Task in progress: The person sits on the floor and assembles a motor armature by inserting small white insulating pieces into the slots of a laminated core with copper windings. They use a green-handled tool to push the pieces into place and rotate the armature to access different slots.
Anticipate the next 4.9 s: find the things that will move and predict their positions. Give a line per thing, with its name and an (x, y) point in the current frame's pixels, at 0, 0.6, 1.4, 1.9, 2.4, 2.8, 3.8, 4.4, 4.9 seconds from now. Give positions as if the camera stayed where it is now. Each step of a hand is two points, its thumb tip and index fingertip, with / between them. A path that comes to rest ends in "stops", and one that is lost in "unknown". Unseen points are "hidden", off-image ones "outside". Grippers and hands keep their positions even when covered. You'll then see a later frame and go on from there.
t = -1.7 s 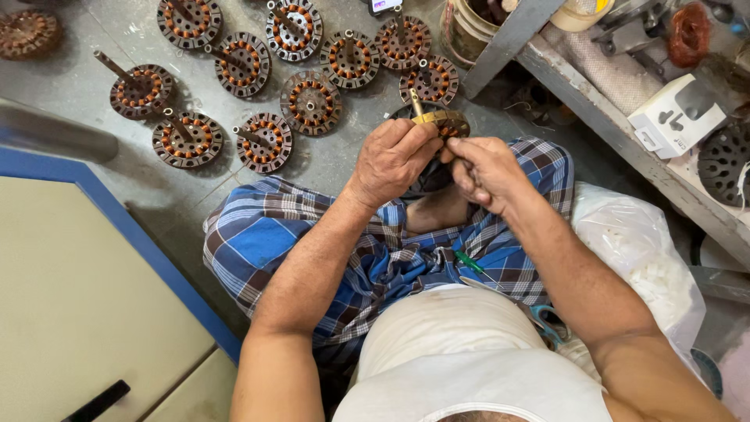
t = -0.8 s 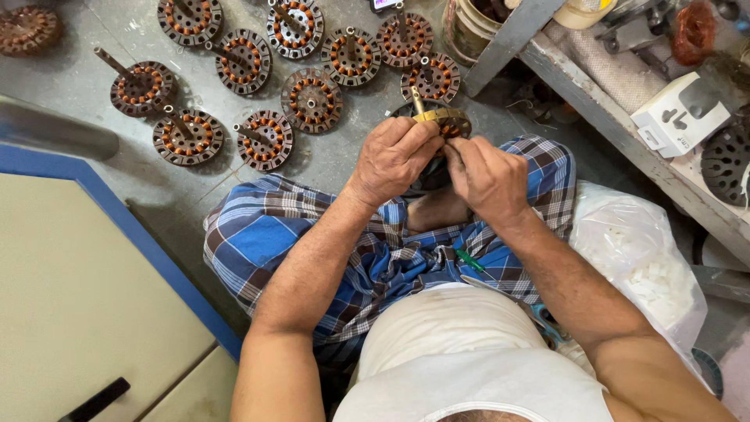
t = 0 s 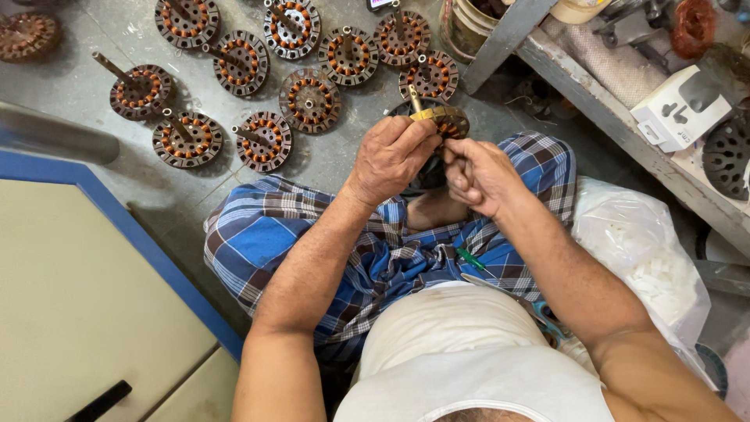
right hand: (450, 142)/(447, 164) (449, 145)/(456, 145) (442, 150)/(451, 139) (443, 148)/(449, 137) (441, 152)/(441, 156) (446, 154)/(454, 148) (453, 141)/(454, 165) (455, 146)/(462, 138) (452, 112)/(458, 102)

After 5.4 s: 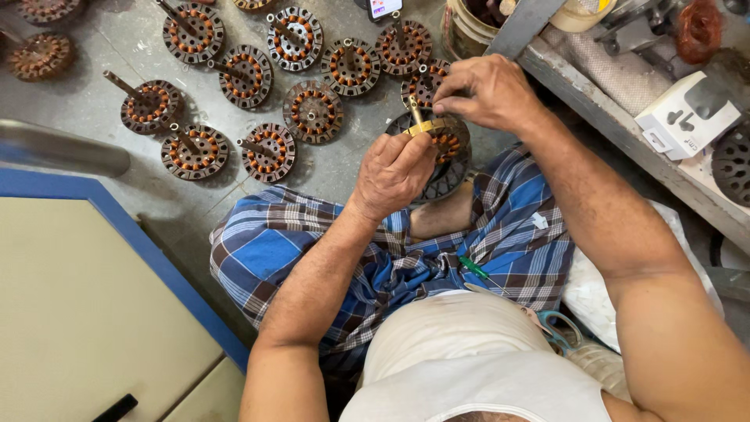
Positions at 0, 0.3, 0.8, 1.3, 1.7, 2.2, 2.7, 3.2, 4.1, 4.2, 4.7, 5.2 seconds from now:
copper-wound motor armature with shaft: (430, 138) (431, 138) (429, 143) (420, 142) (421, 142) (419, 142) (426, 148) (422, 155) (488, 226) (490, 227) (492, 232) (493, 234)
left hand: (430, 153)/(430, 144) (429, 158)/(431, 146) (406, 135)/(398, 131) (387, 124)/(386, 118) (386, 125)/(386, 117) (385, 125)/(387, 116) (389, 140)/(399, 136) (386, 176)/(371, 149) (487, 274)/(423, 171) (488, 276)/(424, 175) (486, 282)/(429, 180) (484, 279)/(432, 183)
right hand: (434, 114)/(440, 104) (426, 115)/(429, 103) (441, 75)/(448, 70) (448, 151)/(451, 123) (441, 156)/(446, 136) (439, 146)/(445, 138) (460, 153)/(471, 120) (456, 164)/(467, 154) (500, 252)/(534, 232) (503, 256)/(534, 237) (504, 262)/(534, 236) (514, 256)/(545, 239)

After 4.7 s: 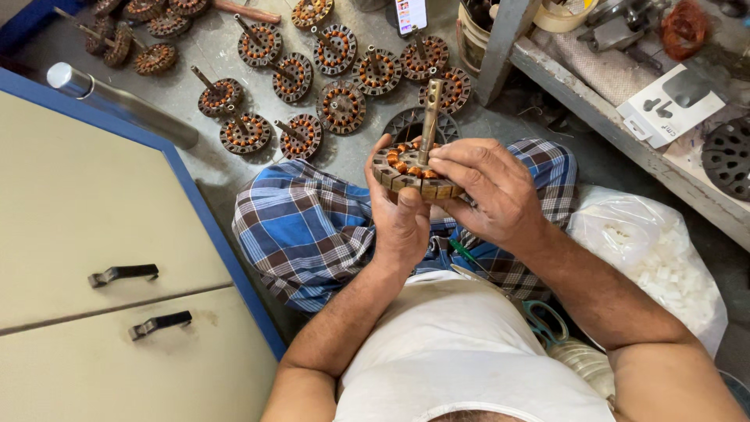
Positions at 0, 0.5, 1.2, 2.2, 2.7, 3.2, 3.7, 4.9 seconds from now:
copper-wound motor armature with shaft: (417, 170) (419, 172) (422, 174) (429, 176) (432, 174) stops
left hand: (398, 200)/(386, 140) (398, 199)/(390, 143) (381, 189)/(397, 142) (372, 181)/(420, 149) (358, 165)/(431, 149) (399, 185)/(410, 139) (384, 177)/(420, 146) (391, 175)/(423, 145)
right hand: (432, 200)/(436, 163) (441, 195)/(444, 165) (444, 194)/(448, 160) (459, 191)/(459, 163) (463, 196)/(463, 161) (452, 195)/(457, 162) stops

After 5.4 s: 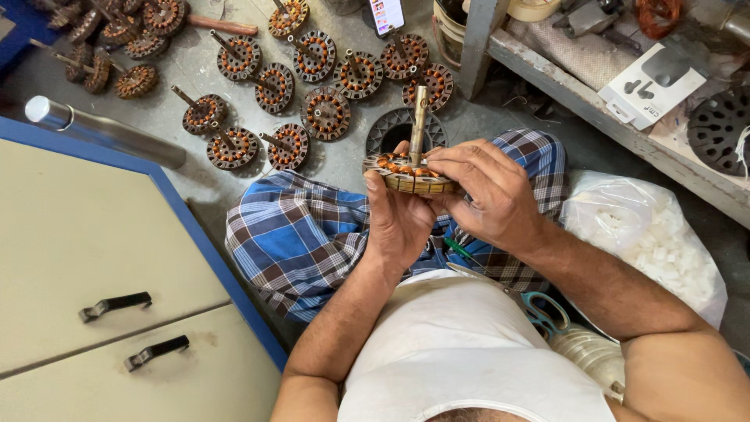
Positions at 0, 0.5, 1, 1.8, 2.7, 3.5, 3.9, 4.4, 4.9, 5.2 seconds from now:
left hand: (366, 178)/(410, 146) (350, 171)/(420, 143) (348, 169)/(423, 154) (383, 181)/(400, 140) (356, 175)/(419, 142) (380, 176)/(398, 143) (378, 180)/(398, 144) (351, 178)/(414, 145) (353, 175)/(432, 149) (349, 169)/(423, 153)
right hand: (433, 196)/(433, 164) (443, 198)/(440, 162) (440, 200)/(441, 159) (440, 195)/(442, 165) (436, 197)/(441, 166) (439, 195)/(445, 159) (447, 193)/(444, 163) (439, 202)/(450, 155) (445, 192)/(443, 167) (442, 196)/(439, 165)

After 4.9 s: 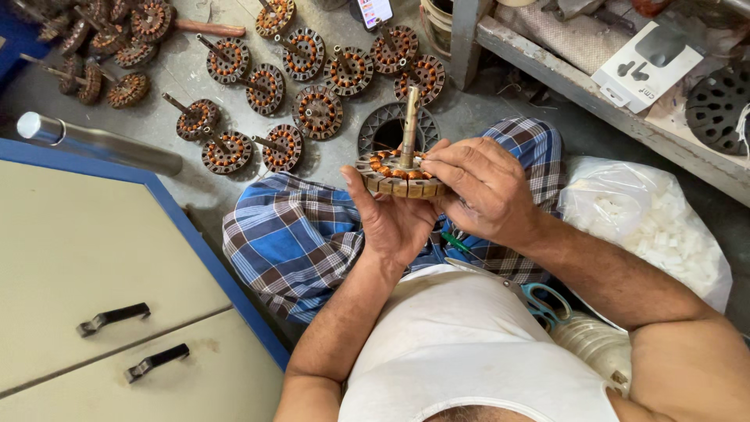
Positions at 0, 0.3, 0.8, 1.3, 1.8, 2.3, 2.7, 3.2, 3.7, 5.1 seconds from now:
copper-wound motor armature with shaft: (404, 173) (403, 174) (403, 176) (398, 173) (400, 175) (391, 174) (361, 168) (350, 150) (341, 145) (372, 134)
left hand: (339, 175)/(420, 143) (336, 169)/(411, 147) (335, 166)/(427, 145) (331, 168)/(411, 145) (338, 168)/(414, 152) (334, 167)/(408, 155) (309, 165)/(385, 155) (313, 163)/(370, 177) (346, 190)/(317, 94) (372, 155)/(360, 99)
right hand: (433, 188)/(428, 162) (431, 191)/(424, 161) (430, 195)/(426, 164) (427, 203)/(425, 154) (429, 174)/(425, 163) (412, 165)/(412, 160) (389, 176)/(384, 155) (368, 133)/(356, 120) (354, 123)/(336, 121) (386, 142)/(387, 135)

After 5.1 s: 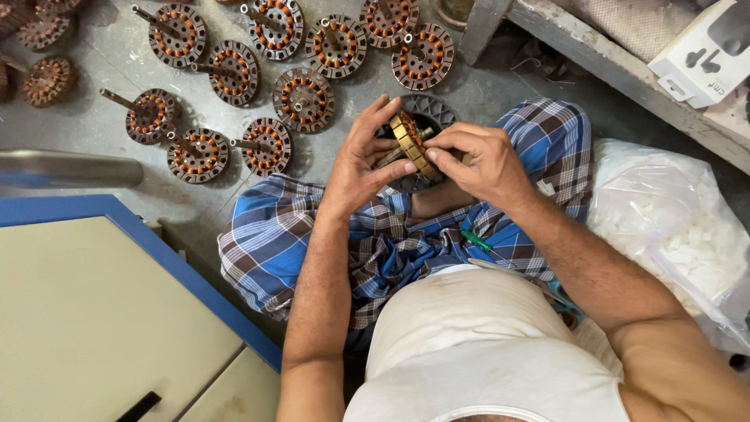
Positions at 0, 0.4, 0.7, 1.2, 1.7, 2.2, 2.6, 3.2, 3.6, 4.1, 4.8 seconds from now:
copper-wound motor armature with shaft: (414, 144) (415, 142) (414, 143) (418, 145) (415, 143) (419, 139) (425, 138) stops
green-handled tool: (477, 241) (477, 241) (477, 241) (477, 241) (477, 241) (480, 245) (480, 247) (478, 173) (463, 181) (458, 181) (462, 169)
left hand: (416, 169)/(395, 102) (413, 169)/(397, 103) (413, 165)/(396, 102) (408, 157)/(396, 100) (409, 153)/(395, 99) (422, 173)/(390, 106) (423, 161)/(401, 96) stops
right hand: (432, 153)/(430, 144) (432, 149)/(430, 144) (430, 148)/(427, 143) (424, 138)/(429, 136) (430, 139)/(429, 135) (500, 261)/(503, 245) (499, 255)/(499, 244) (465, 174)/(476, 160) (454, 185)/(467, 170) (448, 180)/(460, 171) (453, 172)/(464, 160)

